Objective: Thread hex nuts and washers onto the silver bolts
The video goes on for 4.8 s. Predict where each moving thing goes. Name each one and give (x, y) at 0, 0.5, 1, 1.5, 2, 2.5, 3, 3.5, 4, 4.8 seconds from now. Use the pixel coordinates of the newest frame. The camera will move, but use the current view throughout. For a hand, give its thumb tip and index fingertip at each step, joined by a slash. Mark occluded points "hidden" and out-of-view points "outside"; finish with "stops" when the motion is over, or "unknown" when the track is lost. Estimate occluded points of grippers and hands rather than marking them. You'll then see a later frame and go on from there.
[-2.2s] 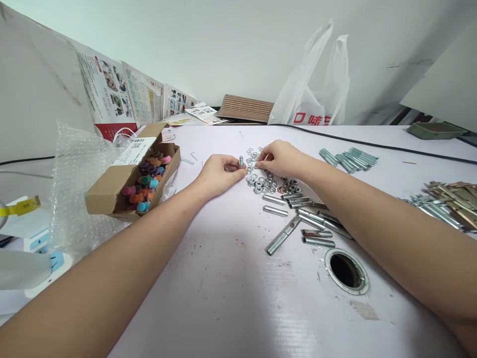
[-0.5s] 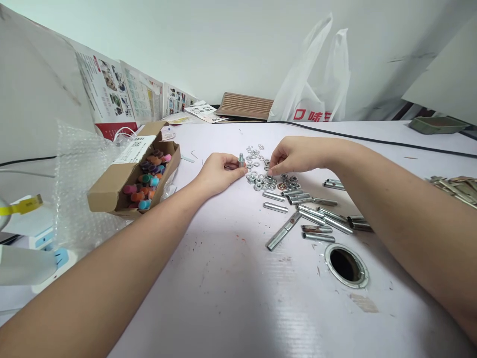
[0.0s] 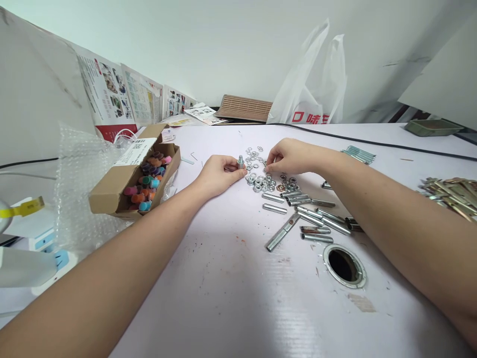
silver hex nut: hidden hidden hidden hidden hidden hidden (288, 187) (240, 157) (241, 160) (242, 160)
small silver washer: (265, 164) (257, 159) (242, 156) hidden hidden hidden hidden hidden hidden hidden
right hand: (269, 171)/(269, 171) (260, 161)/(261, 162) (242, 152)/(251, 162) (273, 141)/(277, 147) (287, 181)/(292, 177) (291, 190)/(291, 186) (297, 191)/(293, 192) (246, 160)/(239, 159) (244, 165)/(240, 161) (250, 139)/(258, 168)

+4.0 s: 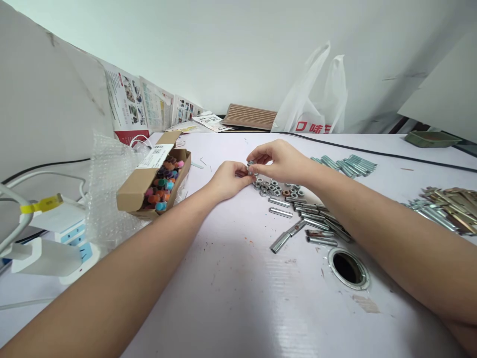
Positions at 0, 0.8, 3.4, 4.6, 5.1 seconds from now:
silver bolt with sleeve: (249, 170) (250, 169) (440, 190) hidden hidden
silver bolt: hidden hidden hidden (296, 155) (252, 163)
left hand: (257, 178)/(254, 179) (259, 177)/(251, 181) (259, 177)/(253, 178) (257, 166)/(255, 171) (259, 167)/(258, 176)
right hand: (253, 169)/(248, 166) (260, 146)/(266, 173) (443, 184)/(465, 188) (303, 166)/(311, 171) (290, 166)/(291, 173)

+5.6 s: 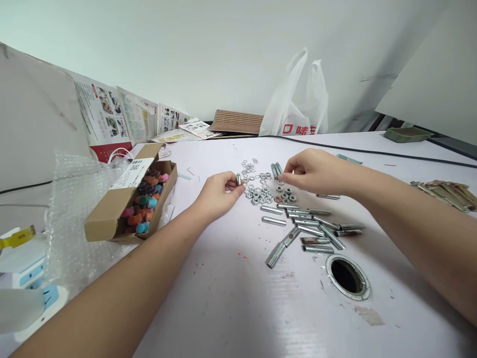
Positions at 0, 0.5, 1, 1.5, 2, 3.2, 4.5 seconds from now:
silver bolt: (238, 180) (240, 181) (247, 187) (247, 190) (241, 187) stops
silver metal sleeve: (291, 237) (289, 235) (259, 168) (249, 176) (241, 186) (244, 189) (246, 190)
left hand: (247, 187)/(243, 187) (249, 192)/(240, 192) (255, 199)/(249, 197) (253, 199)/(249, 198) (248, 198)/(245, 197) (253, 195)/(240, 196) (251, 194)/(239, 197)
right hand: (281, 180)/(289, 185) (305, 241)/(300, 241) (258, 169)/(263, 179) (251, 180)/(251, 185) (266, 169)/(261, 163) unknown

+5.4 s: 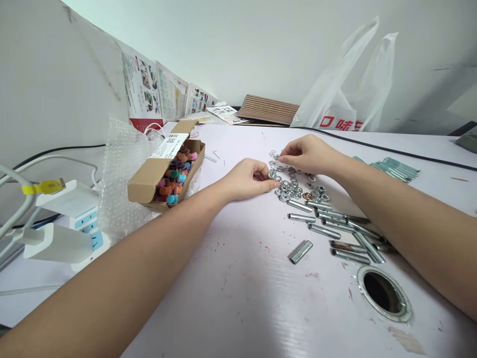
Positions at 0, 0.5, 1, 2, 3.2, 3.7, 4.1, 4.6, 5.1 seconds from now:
silver hex nut: hidden hidden hidden hidden (300, 182) (280, 168) (274, 174) stops
right hand: (280, 161)/(280, 163) (275, 162)/(275, 165) (279, 160)/(281, 159) (279, 162)/(284, 162) (301, 187)/(305, 186) (289, 177)/(282, 179) (279, 177)/(276, 177) (280, 175)/(285, 175) unknown

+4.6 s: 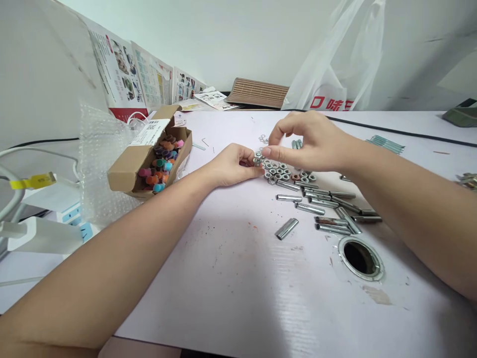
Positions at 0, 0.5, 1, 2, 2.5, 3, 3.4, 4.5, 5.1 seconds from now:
silver bolt: (258, 160) (257, 161) (258, 162) (305, 138) hidden hidden hidden hidden hidden
silver bolt: hidden hidden hidden hidden hidden hidden (340, 142) (256, 159) (257, 163)
left hand: (267, 173)/(257, 173) (267, 172)/(259, 173) (265, 173)/(255, 173) (270, 166)/(267, 160) (269, 163)/(264, 168) (268, 164)/(264, 170) (267, 163)/(262, 169) (266, 164)/(259, 167) (261, 177)/(261, 174)

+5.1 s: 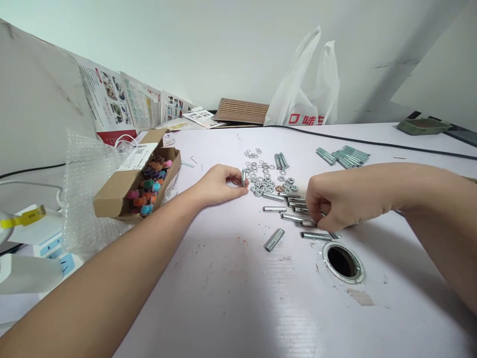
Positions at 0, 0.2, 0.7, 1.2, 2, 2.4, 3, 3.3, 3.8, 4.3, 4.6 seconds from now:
rusty metal sleeve: (313, 224) (334, 213) (251, 159) (256, 152) (245, 176) stops
flat silver washer: hidden hidden hidden hidden hidden hidden (259, 176) (247, 158) (246, 172) stops
left hand: (248, 191)/(249, 188) (249, 190)/(249, 187) (250, 188)/(243, 188) (251, 186)/(243, 188) (249, 189)/(246, 190) (249, 188)/(246, 189) (253, 180)/(249, 177) (253, 181)/(249, 180) (251, 186)/(250, 183) (254, 182)/(251, 174) (255, 181)/(251, 176)
right hand: (333, 224)/(333, 229) (337, 205)/(333, 199) (259, 160)/(257, 161) (263, 151)/(260, 153) (246, 172)/(246, 179) (245, 179)/(242, 178) (261, 180)/(264, 182) (249, 159)/(259, 166) (247, 166)/(263, 172) (253, 171)/(257, 173) (255, 165)/(263, 168)

